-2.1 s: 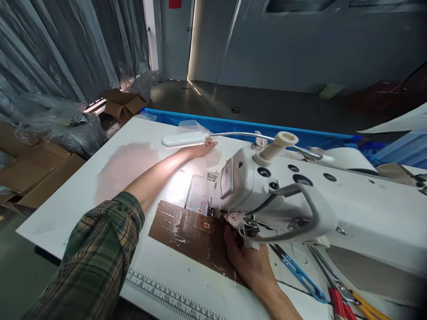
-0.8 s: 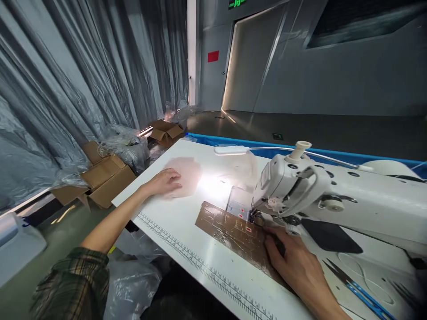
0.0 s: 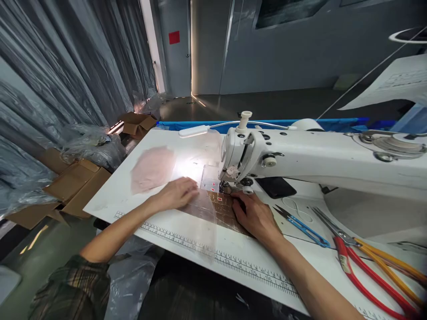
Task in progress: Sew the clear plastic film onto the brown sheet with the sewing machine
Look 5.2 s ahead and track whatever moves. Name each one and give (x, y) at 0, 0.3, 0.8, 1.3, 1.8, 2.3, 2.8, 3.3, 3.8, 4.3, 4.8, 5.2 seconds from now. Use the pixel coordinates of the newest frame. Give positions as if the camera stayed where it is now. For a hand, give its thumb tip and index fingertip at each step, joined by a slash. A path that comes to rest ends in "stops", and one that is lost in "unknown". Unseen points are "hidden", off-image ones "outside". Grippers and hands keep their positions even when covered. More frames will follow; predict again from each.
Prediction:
translucent film piece: (199, 218) (198, 218) (210, 262) (200, 212) (207, 213) (190, 234) (198, 232) (199, 227) (195, 237) (203, 202) (208, 201) (210, 204)
left hand: (198, 194)/(198, 195) (189, 183)/(188, 186) (216, 227)/(227, 228) (186, 180)/(193, 177) (204, 199)/(205, 202) (201, 208)/(194, 217) (197, 192)/(203, 188) (202, 204)/(201, 209) (193, 203)/(194, 206) (215, 186)/(219, 178) (204, 222)/(202, 221) (205, 217)/(208, 219)
right hand: (236, 200)/(231, 196) (236, 201)/(230, 196) (226, 243)/(200, 227) (227, 201)/(227, 194) (232, 203)/(225, 199) (205, 219)/(197, 214) (204, 215)/(213, 225) (216, 209)/(211, 200) (207, 231)/(211, 236) (216, 217)/(211, 204) (226, 209)/(214, 196) (229, 203)/(219, 192)

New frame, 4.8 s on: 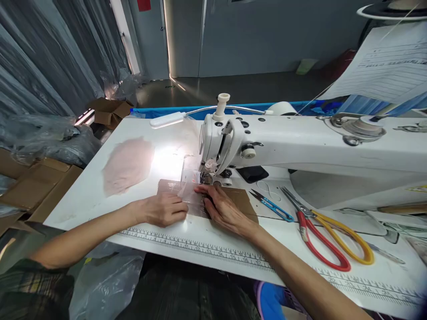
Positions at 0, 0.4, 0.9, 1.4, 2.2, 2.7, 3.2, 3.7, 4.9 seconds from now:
left hand: (185, 216)/(184, 215) (186, 211)/(189, 212) (193, 220)/(190, 218) (190, 214)/(195, 212) (195, 197)/(196, 188) (193, 191)/(194, 182) (194, 198)/(190, 191) (196, 200)/(196, 186) (191, 214)/(192, 207)
right hand: (206, 199)/(194, 188) (209, 193)/(199, 183) (208, 199)/(196, 192) (212, 199)/(198, 192) (210, 208)/(196, 205) (209, 206)/(195, 203) stops

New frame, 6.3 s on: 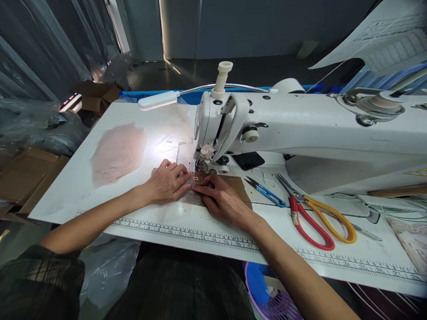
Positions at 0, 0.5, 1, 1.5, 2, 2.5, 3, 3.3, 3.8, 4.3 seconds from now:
left hand: (190, 184)/(190, 175) (191, 181)/(194, 169) (192, 180)/(195, 167) (192, 180)/(195, 167) (192, 181)/(195, 167) (182, 197)/(185, 194) (180, 194)/(183, 197) (185, 200)/(184, 198) (182, 196)/(184, 198) (181, 198)/(185, 199)
right hand: (204, 194)/(190, 190) (205, 191)/(193, 183) (205, 189)/(193, 182) stops

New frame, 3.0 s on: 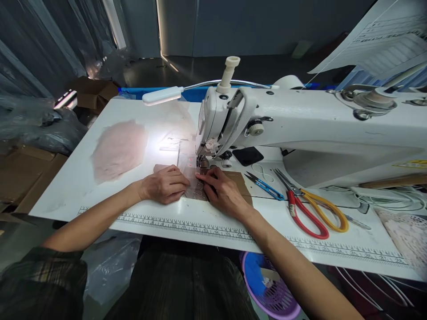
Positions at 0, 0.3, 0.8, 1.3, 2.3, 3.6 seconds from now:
left hand: (183, 190)/(186, 193) (189, 195)/(188, 193) (185, 191)/(187, 193) (185, 194)/(188, 194) (185, 198)/(189, 189) (192, 183)/(196, 170)

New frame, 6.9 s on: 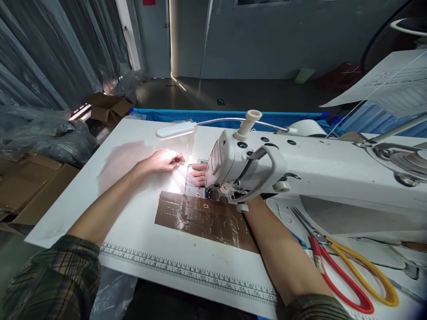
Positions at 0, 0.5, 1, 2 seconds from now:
translucent film piece: (187, 172) (190, 175) (191, 192) (191, 199)
blue thread snips: (298, 239) (298, 239) (298, 239) (216, 199)
left hand: (176, 165)/(183, 166) (192, 178)/(203, 160) (197, 198)/(200, 185) (200, 199)/(199, 185)

